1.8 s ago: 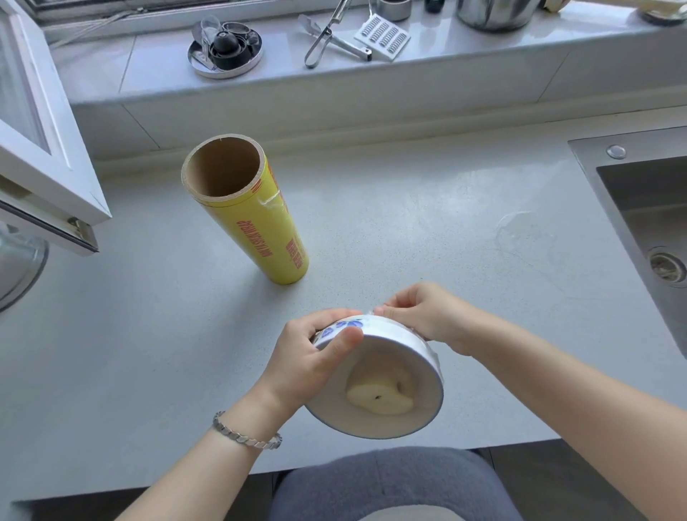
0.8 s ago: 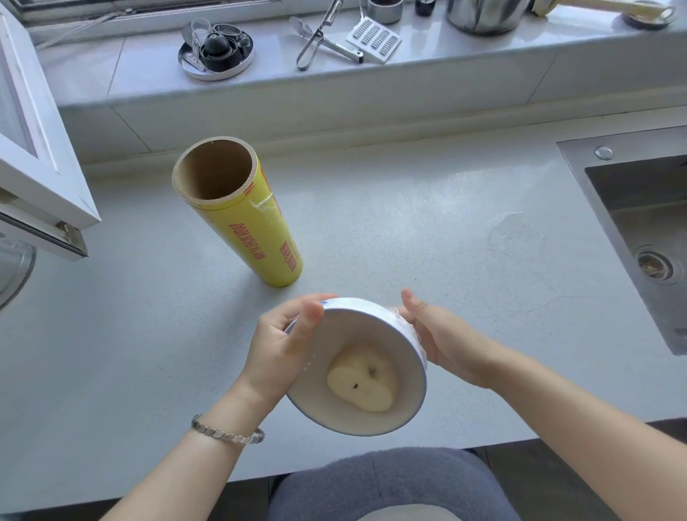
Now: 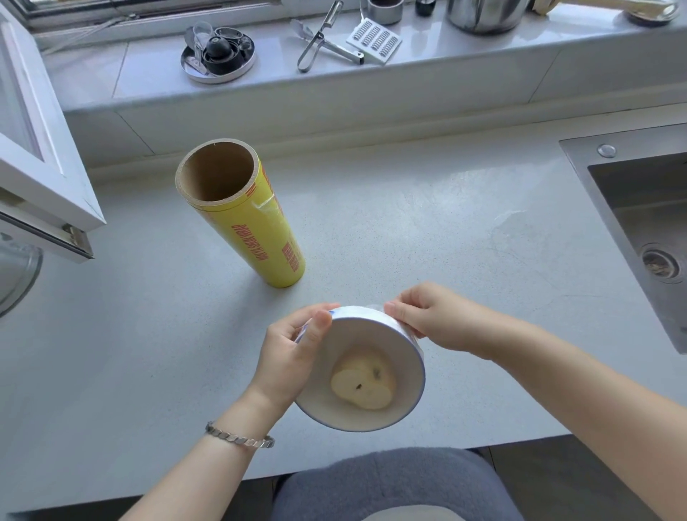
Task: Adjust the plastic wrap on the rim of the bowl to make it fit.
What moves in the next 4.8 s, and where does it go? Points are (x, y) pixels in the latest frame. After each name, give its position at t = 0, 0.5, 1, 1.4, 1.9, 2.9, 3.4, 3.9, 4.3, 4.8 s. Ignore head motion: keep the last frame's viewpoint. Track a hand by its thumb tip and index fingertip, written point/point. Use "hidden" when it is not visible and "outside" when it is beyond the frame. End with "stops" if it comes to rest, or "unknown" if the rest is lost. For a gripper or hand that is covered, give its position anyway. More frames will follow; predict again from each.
white blue-rimmed bowl with apple half: (360, 368) (360, 372) (364, 375) (357, 372) (361, 372) (373, 378) (371, 384) (367, 389) (367, 392) (368, 397)
clear plastic wrap sheet: (364, 362) (364, 364) (367, 368) (361, 364) (364, 367) (377, 373) (374, 379) (370, 384) (371, 386) (372, 390)
left hand: (326, 313)/(342, 311) (328, 311)/(351, 316) (332, 318)/(351, 315) (313, 310)/(340, 310) (324, 306)/(347, 311) (336, 307)/(362, 337) (356, 305)/(353, 351) (354, 321)/(341, 355) (351, 330)/(363, 355) (356, 334)/(362, 351)
right hand: (378, 303)/(400, 327) (389, 278)/(385, 313) (368, 304)/(386, 325) (398, 295)/(390, 289) (374, 338)/(347, 309) (390, 296)/(383, 319) (379, 310)/(396, 323) (376, 313)/(389, 331) (364, 320)/(389, 336) (377, 313)/(386, 328)

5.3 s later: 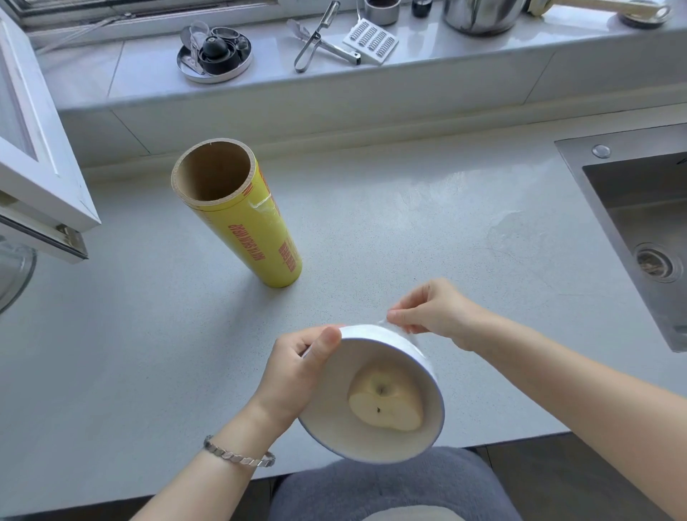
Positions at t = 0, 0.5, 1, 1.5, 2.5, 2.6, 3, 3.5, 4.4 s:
white blue-rimmed bowl with apple half: (371, 394) (359, 362) (362, 372) (362, 392) (364, 411) (364, 413) (366, 411) (369, 403) (354, 379)
clear plastic wrap sheet: (375, 387) (362, 357) (363, 368) (365, 386) (367, 404) (367, 405) (370, 404) (372, 397) (356, 376)
left hand: (345, 330)/(365, 342) (322, 298)/(342, 320) (323, 300)/(354, 305) (337, 307)/(328, 346) (340, 326)/(337, 341) (339, 328)/(338, 342) (344, 326)/(340, 341) (341, 323)/(345, 348) (311, 303)/(332, 336)
right hand: (381, 322)/(386, 324) (395, 304)/(371, 331) (384, 340)/(367, 346) (391, 318)/(383, 327) (387, 333)/(399, 353) (390, 319)/(395, 340) (386, 333)/(393, 330) (367, 322)/(371, 321) (375, 283)/(335, 305)

